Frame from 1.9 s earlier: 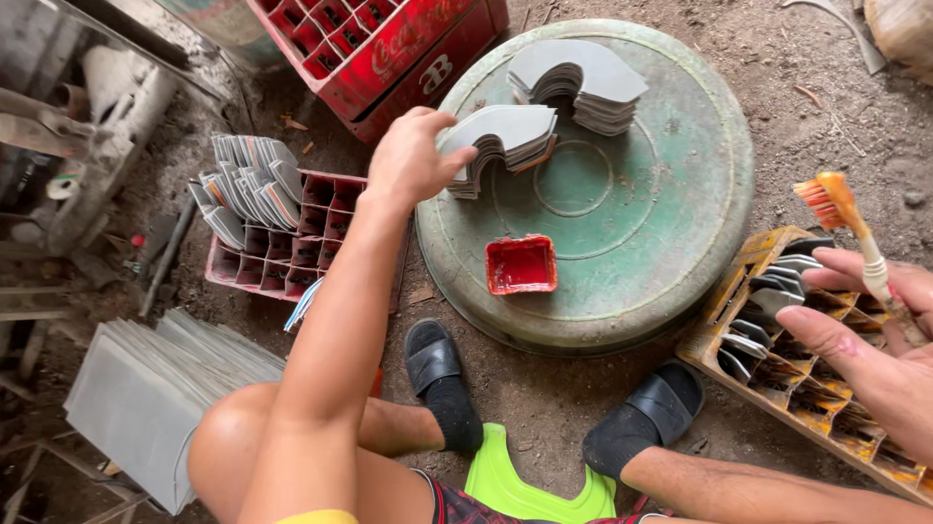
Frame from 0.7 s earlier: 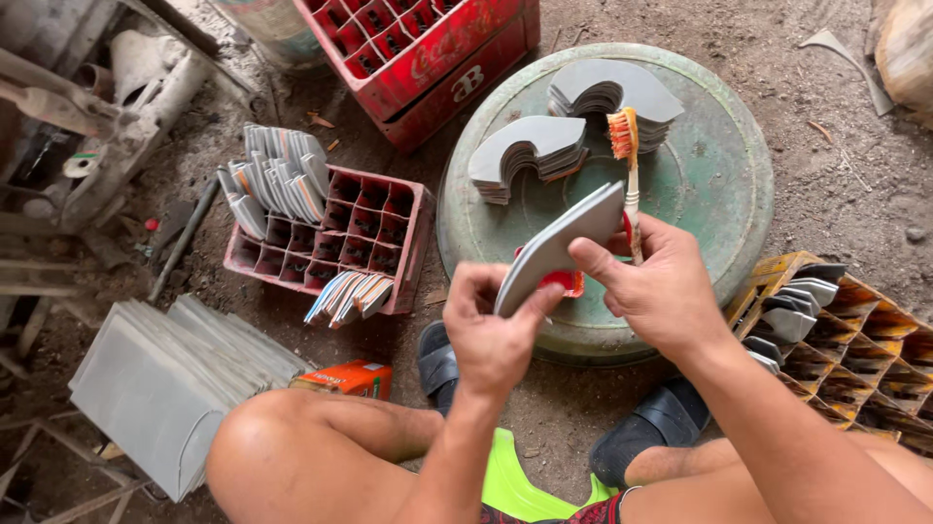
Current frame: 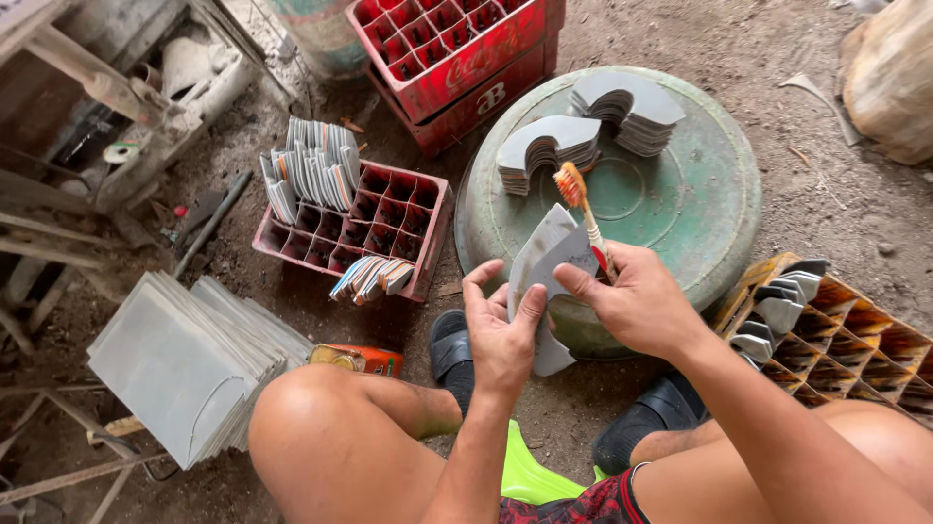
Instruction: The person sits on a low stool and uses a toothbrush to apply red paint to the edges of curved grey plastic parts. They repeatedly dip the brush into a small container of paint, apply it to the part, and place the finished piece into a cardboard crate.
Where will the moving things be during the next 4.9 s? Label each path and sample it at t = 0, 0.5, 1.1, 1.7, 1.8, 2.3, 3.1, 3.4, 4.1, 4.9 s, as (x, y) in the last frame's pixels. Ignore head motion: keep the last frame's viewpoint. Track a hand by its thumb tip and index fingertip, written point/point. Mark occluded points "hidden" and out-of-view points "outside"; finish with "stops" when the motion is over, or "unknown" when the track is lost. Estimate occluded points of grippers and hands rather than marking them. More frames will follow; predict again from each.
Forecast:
toothbrush with orange bristles: (590, 226) (681, 198) (609, 212) (618, 207) (613, 232) (598, 268) (592, 270) (605, 236) (589, 274) (584, 308)
bunch of large curved grey pieces: (534, 255) (543, 286) (587, 268) (595, 296) (558, 318) (568, 330) (571, 326) (561, 325) (524, 305) (533, 308)
small curved grey piece with writing: (554, 298) (660, 264) (649, 228) stops
left hand: (537, 292)/(512, 273) (514, 283)/(533, 294) (581, 301)/(583, 287) (587, 370)/(575, 330) (569, 390)/(554, 352) (578, 382)/(564, 352) (582, 376)/(568, 347) (572, 381)/(553, 332) (521, 378)/(516, 306) (529, 388)/(520, 313)
right hand: (561, 275)/(562, 278) (672, 227)/(673, 220) (583, 252)/(582, 216) (614, 239)/(603, 219) (621, 245)/(620, 216) (615, 267)/(601, 263) (599, 271)/(595, 267) (640, 234)/(618, 246) (612, 296)/(597, 267) (613, 325)/(593, 294)

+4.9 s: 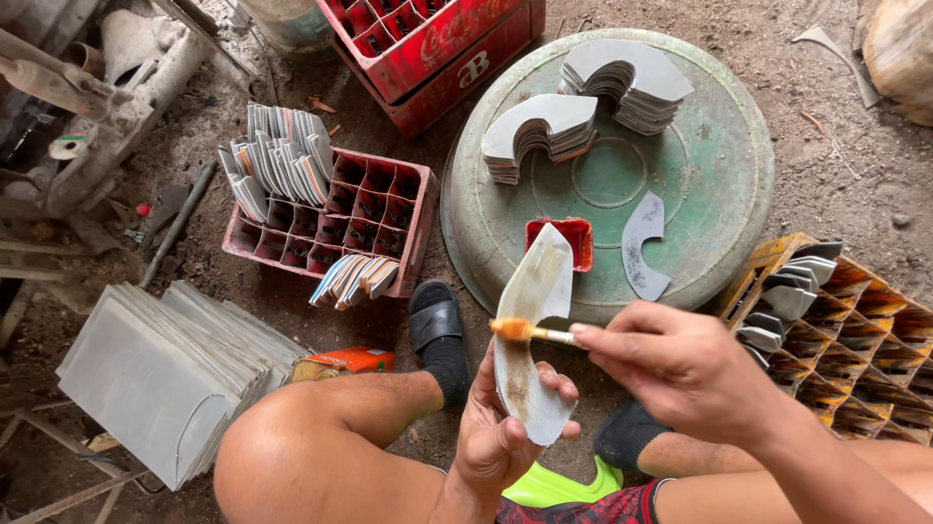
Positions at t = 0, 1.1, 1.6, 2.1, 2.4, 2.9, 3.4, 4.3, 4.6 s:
toothbrush with orange bristles: (571, 338) (638, 291) (609, 276) (727, 162) (700, 176) (722, 166) (672, 163) (640, 193) (662, 157)
bunch of large curved grey pieces: (518, 327) (519, 317) (562, 214) (582, 190) (559, 167) (552, 163) (559, 172) (548, 187) (554, 176)
left hand: (517, 427)/(503, 339) (510, 410)/(504, 330) (529, 293)/(543, 213) (551, 267)/(568, 177) (526, 259)/(541, 166) (518, 260)/(528, 165) (511, 251)/(542, 167) (503, 244)/(541, 166) (509, 255)/(536, 161)
right hand: (605, 355)/(581, 324) (666, 326)/(645, 294) (649, 296)/(624, 269) (722, 209)/(723, 169) (706, 219)/(711, 177) (717, 199)/(723, 152) (689, 205)/(689, 161) (648, 238)/(635, 201) (672, 198)/(667, 157)

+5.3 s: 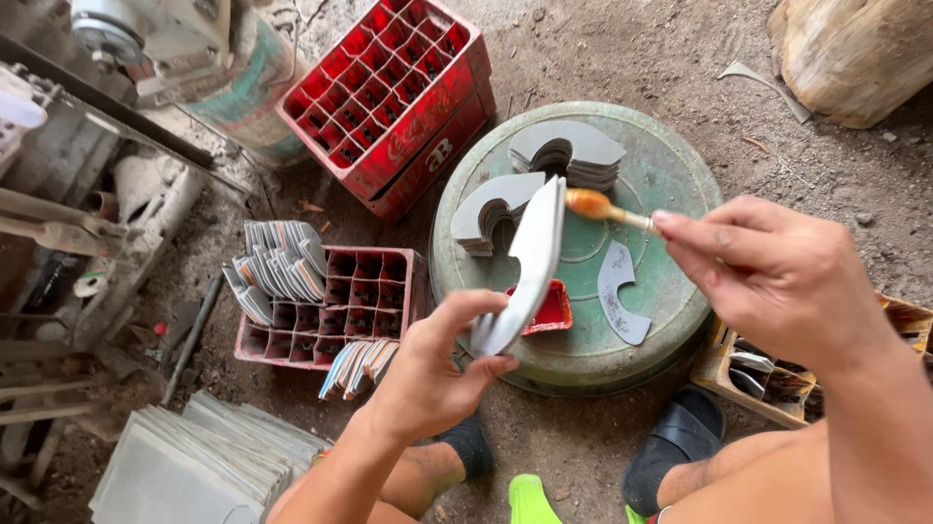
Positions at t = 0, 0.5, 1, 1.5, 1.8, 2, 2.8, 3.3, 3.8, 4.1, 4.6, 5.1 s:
toothbrush with orange bristles: (652, 224) (595, 312) (626, 256) (569, 299) (588, 269) (576, 289) (630, 240) (601, 273) (575, 302) (584, 295) (550, 337) (575, 279)
bunch of large curved grey pieces: (535, 269) (545, 282) (550, 285) (537, 293) (540, 281) (536, 279) (535, 284) (521, 279) (521, 279) (520, 273) (510, 271) (508, 269)
left hand: (514, 371)/(505, 305) (481, 357)/(495, 345) (480, 369)/(494, 356) (486, 364)/(494, 344) (486, 359)/(492, 345) (488, 360)/(489, 342) (482, 361)/(482, 351) (481, 359)/(484, 329) (492, 357)/(475, 322) (491, 356)/(470, 315) (489, 353)/(466, 310) (483, 357)/(469, 307)
right hand: (671, 253)/(658, 217) (632, 331)/(599, 305) (649, 283)/(628, 262) (600, 322)/(575, 294) (606, 298)/(586, 269) (597, 315)/(577, 290) (645, 259)/(638, 232) (626, 304)/(602, 279) (603, 325)/(576, 303) (609, 323)/(582, 298) (583, 349)/(550, 322) (597, 303)/(578, 280)

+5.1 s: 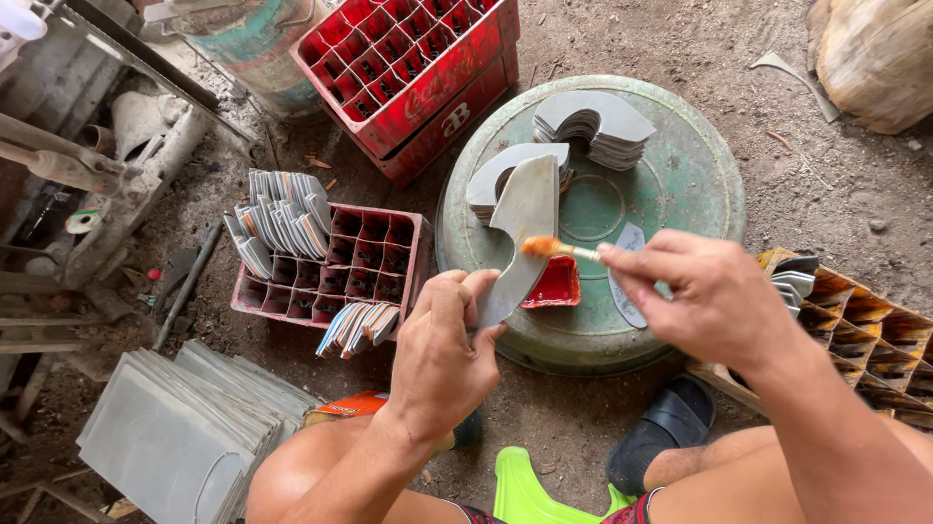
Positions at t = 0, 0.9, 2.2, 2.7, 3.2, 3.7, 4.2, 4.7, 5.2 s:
toothbrush with orange bristles: (598, 256) (607, 274) (576, 274) (573, 306) (576, 279) (584, 255) (591, 242) (565, 284) (572, 266)
bunch of large curved grey pieces: (529, 240) (537, 281) (446, 274) (455, 289) (497, 324) (501, 314) (489, 311) (481, 303) (489, 308)
left hand: (494, 328)/(486, 276) (525, 348)/(485, 241) (473, 316)/(469, 278) (470, 316)/(478, 286) (494, 370)/(532, 331) (500, 373)/(535, 332) (499, 376)/(526, 330) stops
right hand: (618, 283)/(600, 258) (570, 330)/(596, 324) (597, 289)/(589, 283) (593, 304)/(580, 309) (598, 305)/(586, 283) (609, 283)/(598, 256) (606, 272)/(601, 246) (586, 307)/(579, 281) (598, 298)/(590, 274)

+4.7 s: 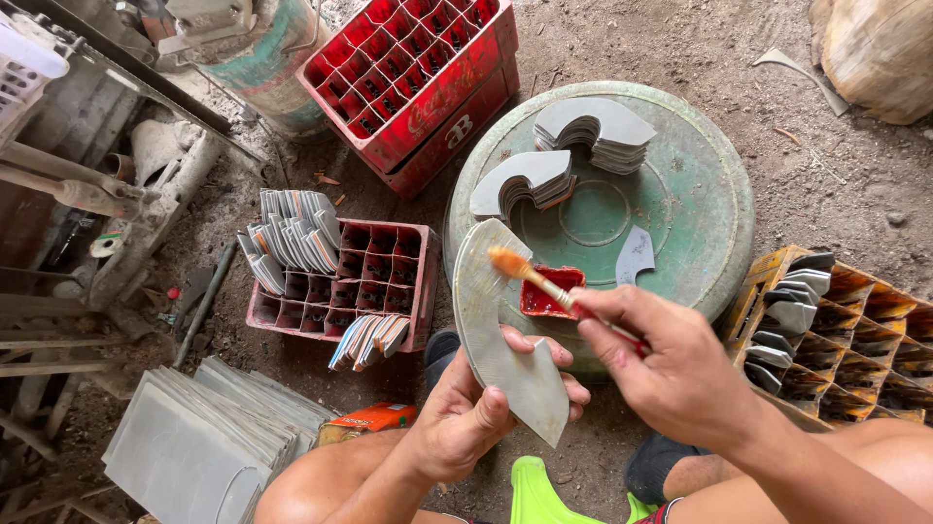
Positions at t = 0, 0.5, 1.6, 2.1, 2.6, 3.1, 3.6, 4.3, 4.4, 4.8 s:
toothbrush with orange bristles: (566, 300) (573, 281) (602, 312) (621, 262) (594, 328) (638, 274) (657, 253) (818, 287) (921, 290) outside
bunch of large curved grey pieces: (480, 323) (488, 328) (529, 320) (543, 325) (538, 321) (530, 318) (533, 317) (697, 364) (757, 366) outside
left hand: (493, 393)/(524, 346) (497, 396)/(529, 347) (471, 356)/(487, 314) (473, 365)/(495, 324) (476, 364)/(494, 321) (483, 365)/(490, 321) (485, 369)/(489, 321) (634, 406)/(681, 346) (687, 415)/(743, 333) (838, 443)/(839, 371)
right hand: (587, 323)/(579, 296) (601, 312)/(591, 288) (638, 340)/(606, 312) (655, 289)/(636, 262) (627, 346)/(600, 320) (660, 302)/(649, 276) (681, 279)/(667, 252) (774, 370)/(724, 285) (856, 364)/(800, 277) outside

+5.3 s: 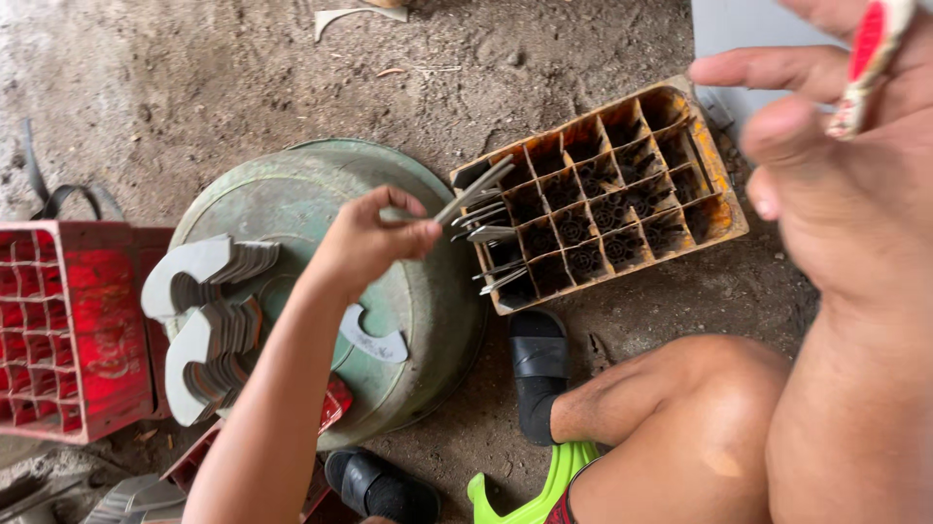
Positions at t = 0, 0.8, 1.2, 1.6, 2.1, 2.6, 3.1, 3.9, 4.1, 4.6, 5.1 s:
toothbrush with orange bristles: (875, 51) outside (738, 10) (689, 15) (539, 47) (238, 330) (298, 382) (346, 380) (334, 386) (338, 409) (266, 499)
bunch of large curved grey pieces: (464, 196) (493, 164) (519, 167) (527, 166) (501, 155) stops
small curved grey piece with writing: (364, 342) (364, 342) (364, 342) (364, 342) (364, 342) (364, 342) (397, 377) (351, 515) (325, 518) outside outside
left hand: (433, 226)/(420, 214) (485, 166)/(459, 168) (517, 161)/(493, 149) (503, 148)/(504, 143) (366, 160)/(344, 145) (359, 367)/(333, 383) (422, 385)/(409, 392) (379, 516)/(377, 497) (364, 520)/(353, 499) outside/(345, 511) outside/(282, 520)
right hand: (784, 121)/outside (635, 92)/outside (623, 126)/(666, 31) (597, 130)/(629, 44) (484, 147)/(502, 83) (267, 362)/(265, 313) (318, 383)/(305, 374) (351, 381)/(353, 372) (345, 388)/(346, 374) (336, 404)/(352, 399) (287, 496)/(258, 484)

